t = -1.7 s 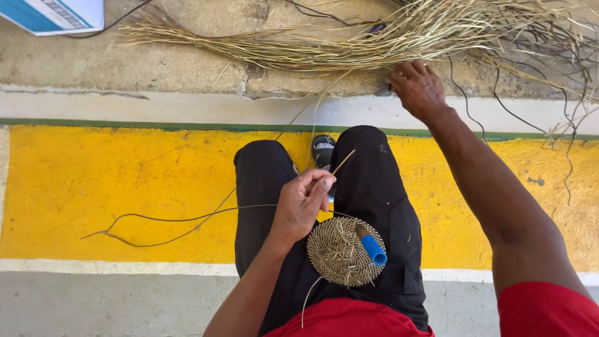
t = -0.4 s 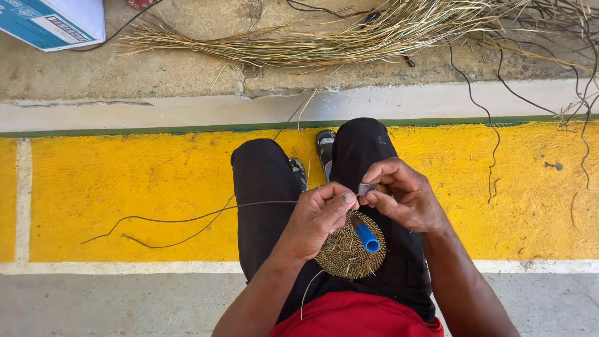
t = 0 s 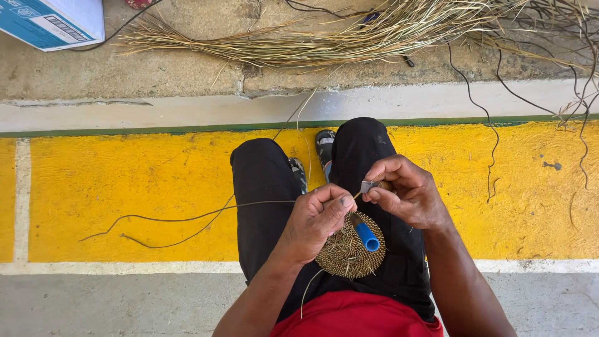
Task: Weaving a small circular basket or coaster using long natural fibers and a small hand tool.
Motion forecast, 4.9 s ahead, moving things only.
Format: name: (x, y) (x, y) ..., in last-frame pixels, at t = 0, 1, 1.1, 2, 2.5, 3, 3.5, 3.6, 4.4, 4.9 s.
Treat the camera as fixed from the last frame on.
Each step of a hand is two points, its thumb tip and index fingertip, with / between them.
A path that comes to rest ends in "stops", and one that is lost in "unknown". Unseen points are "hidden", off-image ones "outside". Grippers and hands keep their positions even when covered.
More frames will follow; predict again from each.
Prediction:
round woven coaster: (351, 246) (351, 246) (351, 246) (351, 246) (351, 246) (351, 246) (351, 246) (343, 242) (355, 235) (351, 250)
blue-handled awl: (365, 233) (365, 233) (365, 233) (365, 233) (365, 233) (365, 233) (365, 233) (365, 233) (383, 322) outside
small wooden-handled knife: (379, 187) (405, 187) (448, 144) (393, 186) (398, 98) (382, 64) (385, 84) stops
long pale fiber strand: (311, 185) (305, 198) (293, 195) (289, 176) (284, 164) (259, 156) (366, 160) (425, 174) (394, 169) (359, 261)
left hand: (346, 200)/(353, 210) (361, 200)/(359, 197) (352, 196)/(350, 193) (339, 180)/(335, 177) (315, 173)/(315, 172) (314, 173)/(320, 163) (351, 181)/(352, 165) (331, 183)/(327, 174) (358, 233)/(354, 228) (354, 230)/(354, 229)
right hand: (373, 195)/(372, 178) (401, 179)/(396, 172) (423, 156)/(423, 149) (382, 186)/(373, 167) (388, 102)/(392, 90) (364, 78)/(362, 84) (381, 179)/(377, 180) (433, 165)/(429, 146) (381, 251)/(377, 246) (378, 288)/(376, 283)

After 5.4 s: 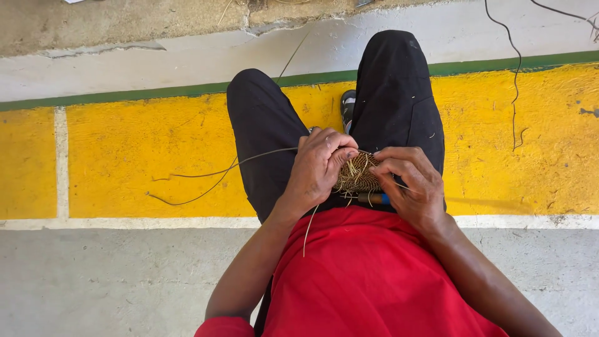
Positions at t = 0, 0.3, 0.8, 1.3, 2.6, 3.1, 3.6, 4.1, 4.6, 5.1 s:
long pale fiber strand: (407, 188) (416, 200) (464, 236) (397, 222) (391, 95) (388, 85) (385, 78) (414, 157) (428, 129) (449, 123)
left hand: (358, 151)/(355, 147) (357, 152)/(353, 149) (355, 164)/(350, 157) (354, 165)/(348, 160) (357, 165)/(360, 163) (359, 166)/(363, 164) (356, 162)/(360, 160) (358, 161)/(359, 160) (360, 165)/(363, 164) (368, 153)/(360, 143)
right hand: (375, 172)/(379, 168) (375, 173)/(377, 168) (368, 176)/(368, 170) (363, 134)/(363, 134) (409, 43)/(405, 55) unknown

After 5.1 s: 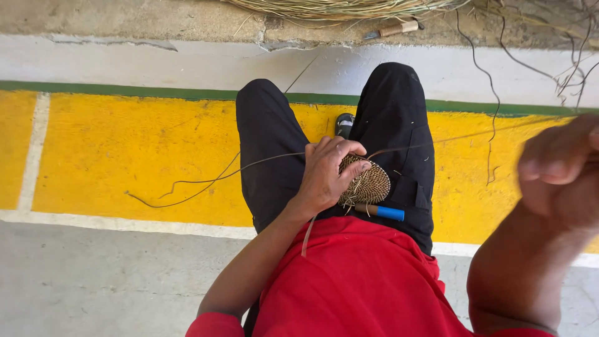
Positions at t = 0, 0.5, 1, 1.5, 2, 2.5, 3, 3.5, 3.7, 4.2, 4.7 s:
round woven coaster: (360, 181) (357, 187) (361, 184) (359, 182) (360, 189) (343, 207) (345, 207) (356, 203) (357, 193) (362, 187) (364, 187)
long pale fiber strand: (449, 139) (395, 224) (359, 121) (411, 66) (423, 69) (465, 281) (479, 277) (404, 283) (375, 150) (376, 159) (393, 129)
left hand: (370, 166)/(363, 156) (366, 159)/(365, 157) (362, 153)/(361, 156) (370, 178)/(359, 159) (367, 185)/(363, 168) (336, 219)/(327, 211) (348, 218)/(339, 210) (348, 194)/(348, 190) (351, 181)/(351, 179) (363, 173)/(360, 170) (357, 168)/(360, 167)
right hand: (592, 133)/(559, 133) (377, 173)/(372, 174) (508, 202)/(515, 174) (379, 182)/(382, 178) (376, 185)/(379, 179) (371, 232)/(374, 219) (375, 230)/(374, 219) (367, 200)/(362, 197) (387, 130)/(385, 128) (370, 152)/(365, 157) (371, 152)/(362, 156)

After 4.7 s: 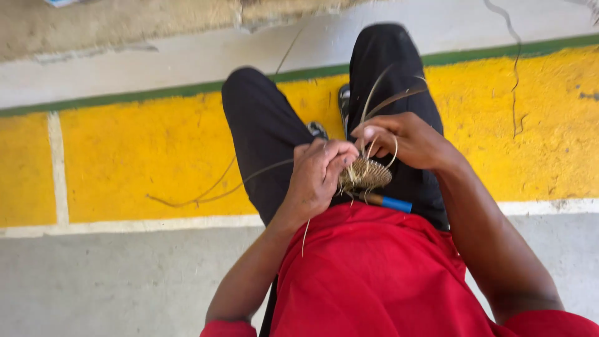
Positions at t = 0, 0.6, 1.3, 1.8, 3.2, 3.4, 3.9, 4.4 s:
long pale fiber strand: (388, 101) (356, 87) (368, 92) (391, 83) (460, 9) (458, 12) (451, 266) (371, 96)
left hand: (351, 154)/(355, 152) (361, 155)/(368, 149) (354, 162)/(374, 153) (363, 143)/(369, 143) (358, 144)/(369, 139) (357, 144)/(370, 139) (356, 158)/(371, 152) (353, 155)/(366, 150)
right hand: (367, 132)/(359, 135) (333, 42)/(325, 54) outside (571, 76)/(550, 45) (401, 157)/(409, 151) (393, 157)/(403, 151) (379, 141)/(375, 141) (393, 86)/(390, 105)

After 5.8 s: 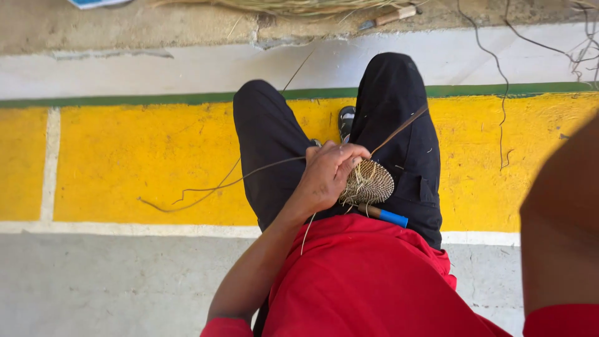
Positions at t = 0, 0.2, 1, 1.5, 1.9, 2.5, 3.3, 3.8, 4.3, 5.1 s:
long pale fiber strand: hidden (405, 96) (467, 78) (428, 239) (386, 109) (387, 101) (399, 180) (368, 111) (385, 101) (470, 79)

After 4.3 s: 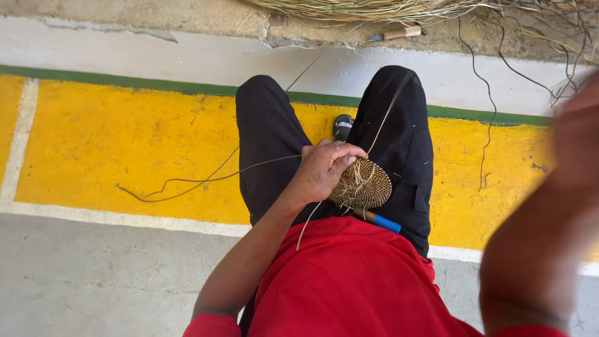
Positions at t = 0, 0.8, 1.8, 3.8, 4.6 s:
long pale fiber strand: (393, 103) (475, 92) (377, 117) (387, 130) (430, 73)
left hand: (356, 155)/(364, 154) (359, 160)/(370, 157) (359, 169)/(371, 169) (355, 157)/(366, 158) (350, 160)/(365, 152)
right hand: (542, 119)/(540, 112) (377, 168)/(382, 166) (419, 88)/(412, 107) (514, 71)/(545, 49) (374, 169)/(379, 165)

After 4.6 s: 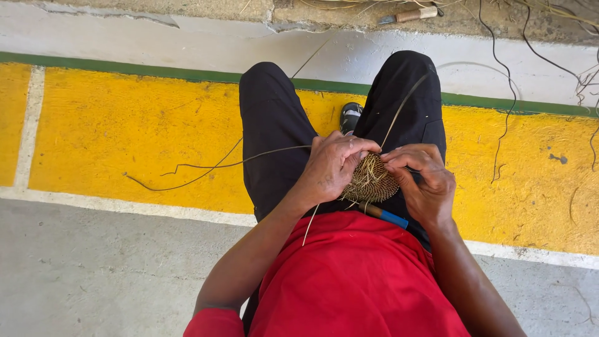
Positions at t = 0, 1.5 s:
long pale fiber strand: (449, 65) (418, 115)
right hand: (385, 167)/(391, 163) (390, 139)/(381, 134)

